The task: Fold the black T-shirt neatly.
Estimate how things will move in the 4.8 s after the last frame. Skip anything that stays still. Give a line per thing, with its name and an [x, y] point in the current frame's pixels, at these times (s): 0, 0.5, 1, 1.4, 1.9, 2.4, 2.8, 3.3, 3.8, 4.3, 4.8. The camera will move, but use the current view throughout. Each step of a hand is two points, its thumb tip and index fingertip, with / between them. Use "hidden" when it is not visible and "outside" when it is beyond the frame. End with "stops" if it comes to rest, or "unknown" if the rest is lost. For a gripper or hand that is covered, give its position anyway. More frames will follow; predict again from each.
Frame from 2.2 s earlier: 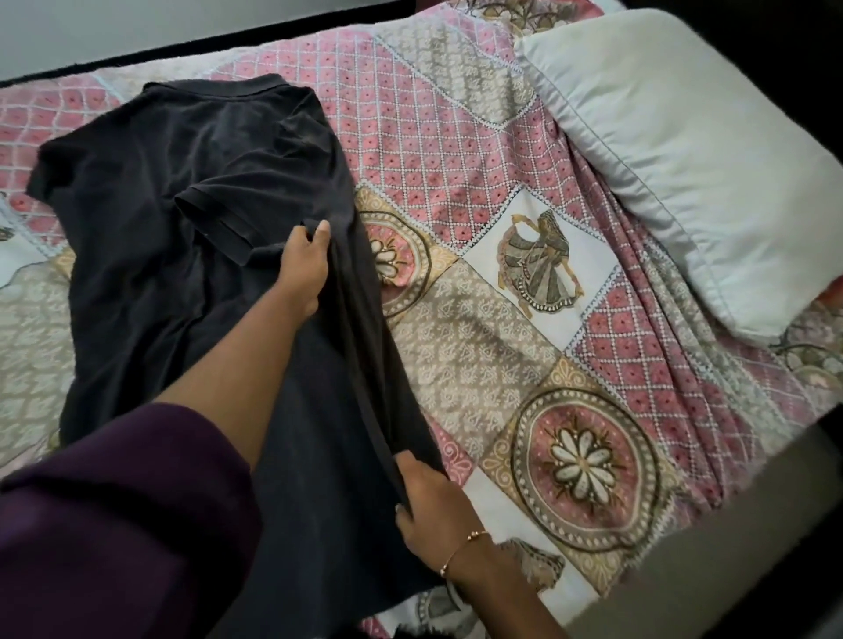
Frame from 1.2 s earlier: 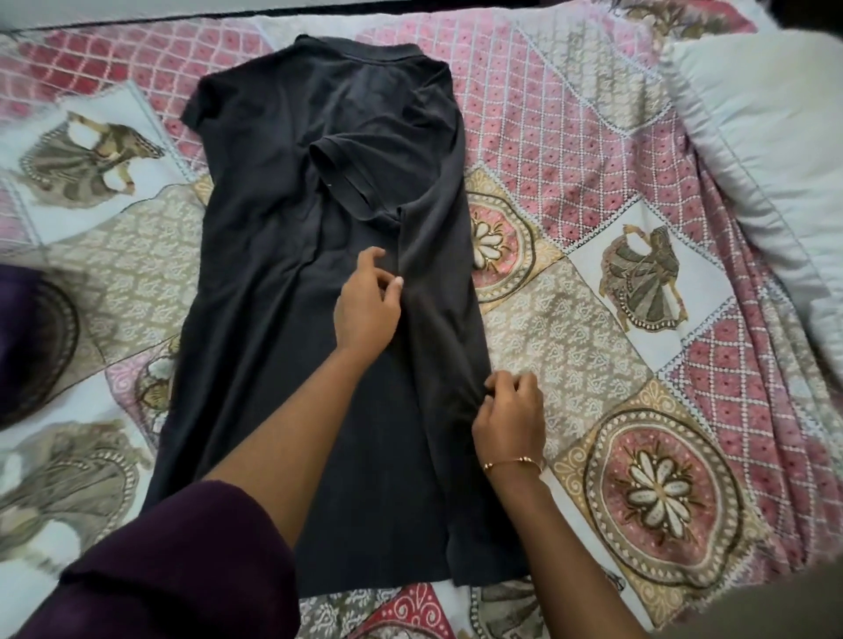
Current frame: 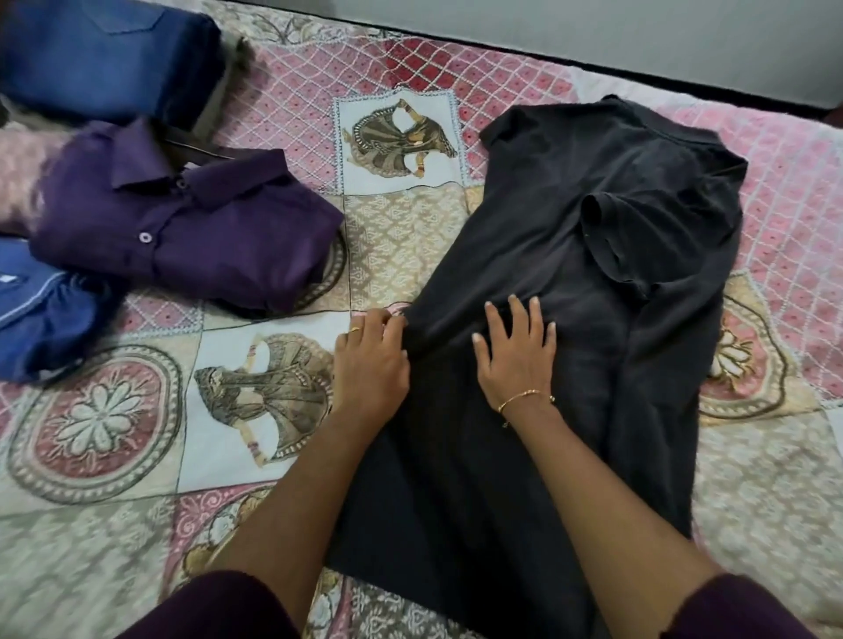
black polo T-shirt: [553, 336] [546, 315] [551, 305] [555, 306] [539, 302] [547, 303] [567, 281] [586, 252] [589, 246] [593, 255] [589, 281]
left hand: [400, 352]/[393, 327] [481, 187]/[493, 202] [511, 154]/[538, 169] [528, 158]/[558, 166] [418, 112]/[402, 99] [534, 145]/[533, 129] [558, 128]/[568, 123] [598, 96]/[563, 103] [587, 73]/[573, 66] [628, 211]/[586, 179] [615, 148]/[610, 156]
right hand: [481, 329]/[493, 312] [555, 229]/[565, 214] [551, 239]/[561, 218] [552, 237]/[568, 213] [550, 237]/[562, 216] [541, 247]/[557, 232] [539, 254]/[536, 264] [546, 250]/[548, 239] [549, 247]/[559, 227] [548, 253]/[550, 240] [535, 263]/[542, 252]

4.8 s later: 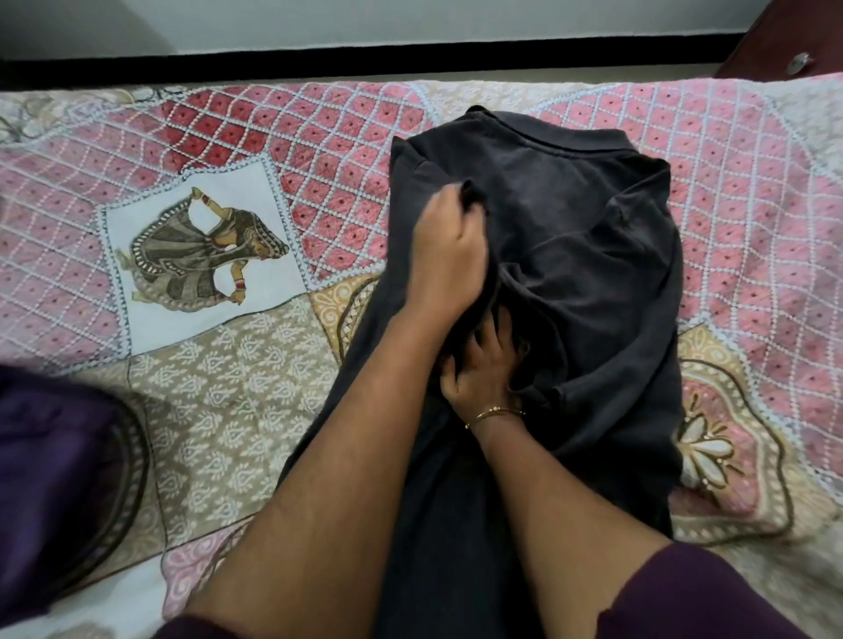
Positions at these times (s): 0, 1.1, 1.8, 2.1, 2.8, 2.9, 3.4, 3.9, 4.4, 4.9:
black polo T-shirt: [507, 382] [535, 355] [500, 482] [509, 541] [491, 618] outside outside outside outside outside
left hand: [485, 209]/[485, 217] [540, 194]/[528, 179] [376, 440]/[345, 403] [340, 535]/[314, 530] outside outside outside outside outside outside
right hand: [438, 357]/[448, 331] [452, 380]/[464, 390] [473, 378]/[479, 361] [467, 419]/[435, 461] outside outside outside outside outside outside

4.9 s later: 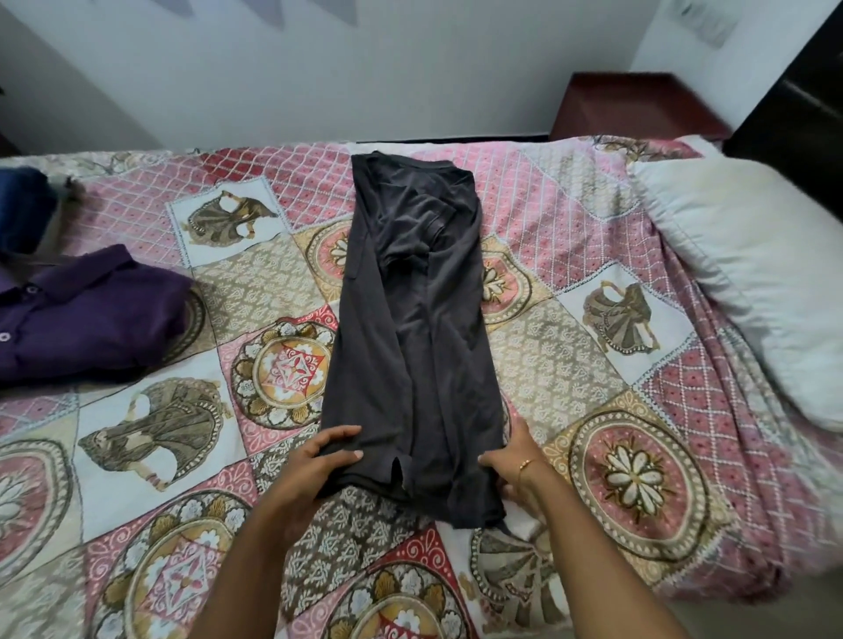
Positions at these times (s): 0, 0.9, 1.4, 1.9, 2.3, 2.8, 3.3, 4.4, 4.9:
black polo T-shirt: [415, 329] [414, 276] [415, 272] [414, 270] [415, 233] [416, 217] [412, 213] [415, 213] [422, 212]
left hand: [360, 453]/[364, 432] [338, 288]/[338, 292] [342, 274]/[349, 279] [360, 328]/[338, 338] [336, 278]/[335, 265] [349, 209]/[356, 205] [356, 253]/[340, 265] [352, 244]/[357, 245] [338, 202]/[342, 195]
right hand: [479, 455]/[507, 415] [499, 318]/[503, 319] [498, 305]/[492, 298] [471, 322]/[503, 337] [489, 284]/[493, 279] [472, 216]/[471, 216] [473, 242]/[490, 240] [476, 245]/[474, 261] [514, 218]/[502, 227]

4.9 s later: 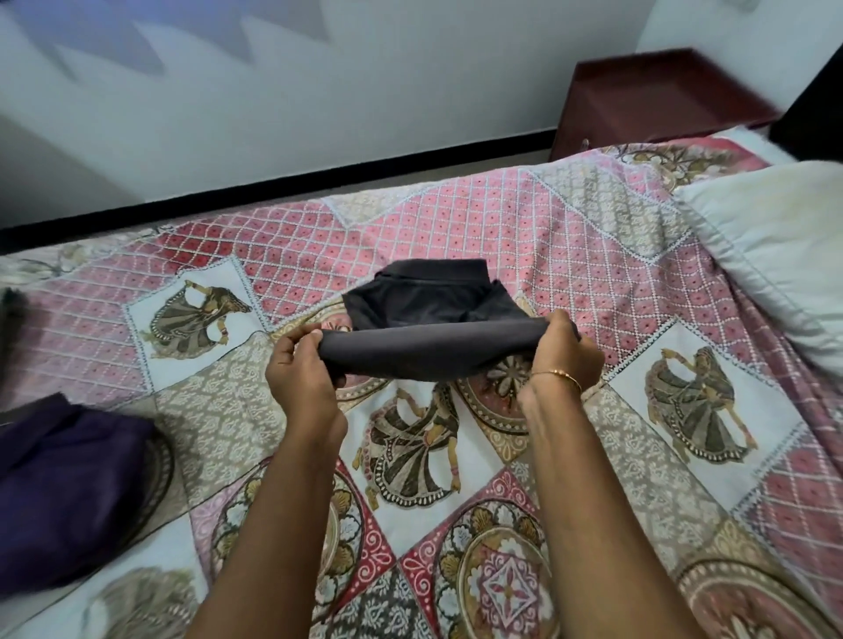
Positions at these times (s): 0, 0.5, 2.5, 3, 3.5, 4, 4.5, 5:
black polo T-shirt: [428, 327] [438, 271] hidden hidden hidden hidden outside outside
left hand: [316, 328]/[318, 325] [362, 249]/[354, 249] unknown
right hand: [552, 317]/[538, 331] [506, 253]/[505, 254] unknown

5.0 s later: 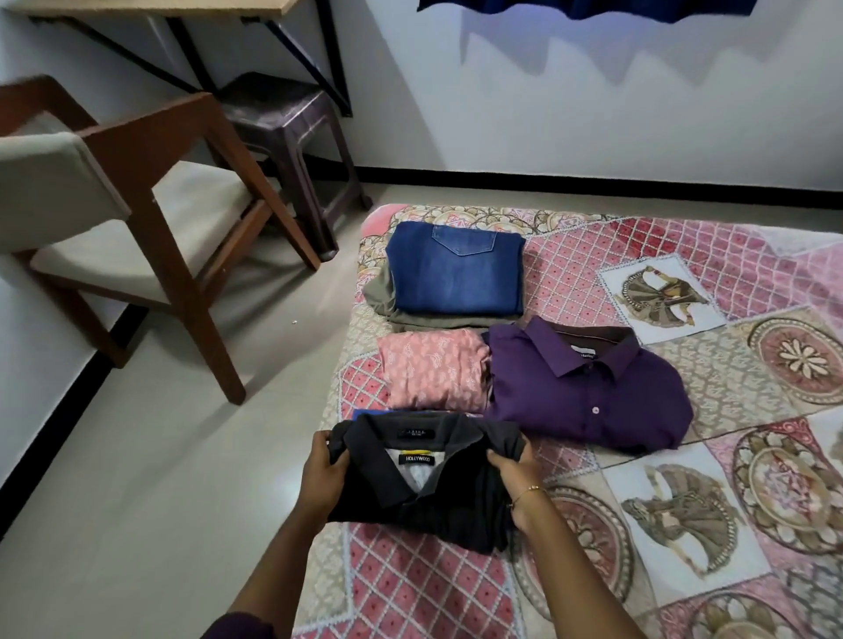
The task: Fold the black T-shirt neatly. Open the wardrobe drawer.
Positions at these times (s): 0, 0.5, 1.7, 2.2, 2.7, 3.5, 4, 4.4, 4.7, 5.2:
black polo T-shirt: [421, 481] [415, 459] [427, 504] [427, 504] [427, 504] [427, 504] [427, 504] [427, 504] hidden hidden
left hand: [347, 448]/[341, 445] [351, 433]/[346, 427] [471, 381]/[465, 347] outside outside outside unknown
right hand: [486, 457]/[505, 435] [488, 449]/[511, 435] [609, 390]/[604, 378] outside outside outside outside unknown

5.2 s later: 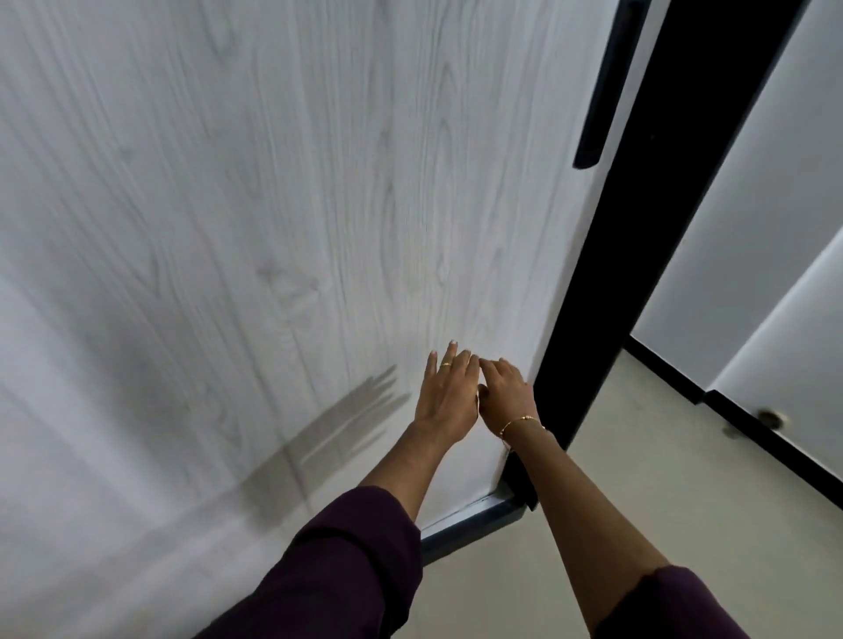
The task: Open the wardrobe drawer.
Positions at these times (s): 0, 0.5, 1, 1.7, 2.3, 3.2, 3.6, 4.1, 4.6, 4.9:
light grey sliding wardrobe door: [270, 290] [270, 290] [387, 182] [294, 198] [118, 241] outside outside outside [69, 295] [69, 295]
left hand: [471, 376]/[474, 340] [560, 251]/[579, 221] [585, 174]/[584, 160] [520, 177]/[519, 176] [351, 185]/[359, 163] [196, 213]/[190, 174] [203, 213]/[197, 174] [250, 207]/[246, 170] [336, 286]/[337, 234] [413, 409]/[430, 367]
right hand: [484, 378]/[482, 348] [580, 267]/[580, 240] [586, 176]/[594, 152] [480, 194]/[518, 162] [334, 226]/[369, 184] [172, 259]/[212, 208] [198, 261]/[219, 208] [255, 259]/[261, 205] [339, 311]/[336, 266] [424, 407]/[418, 370]

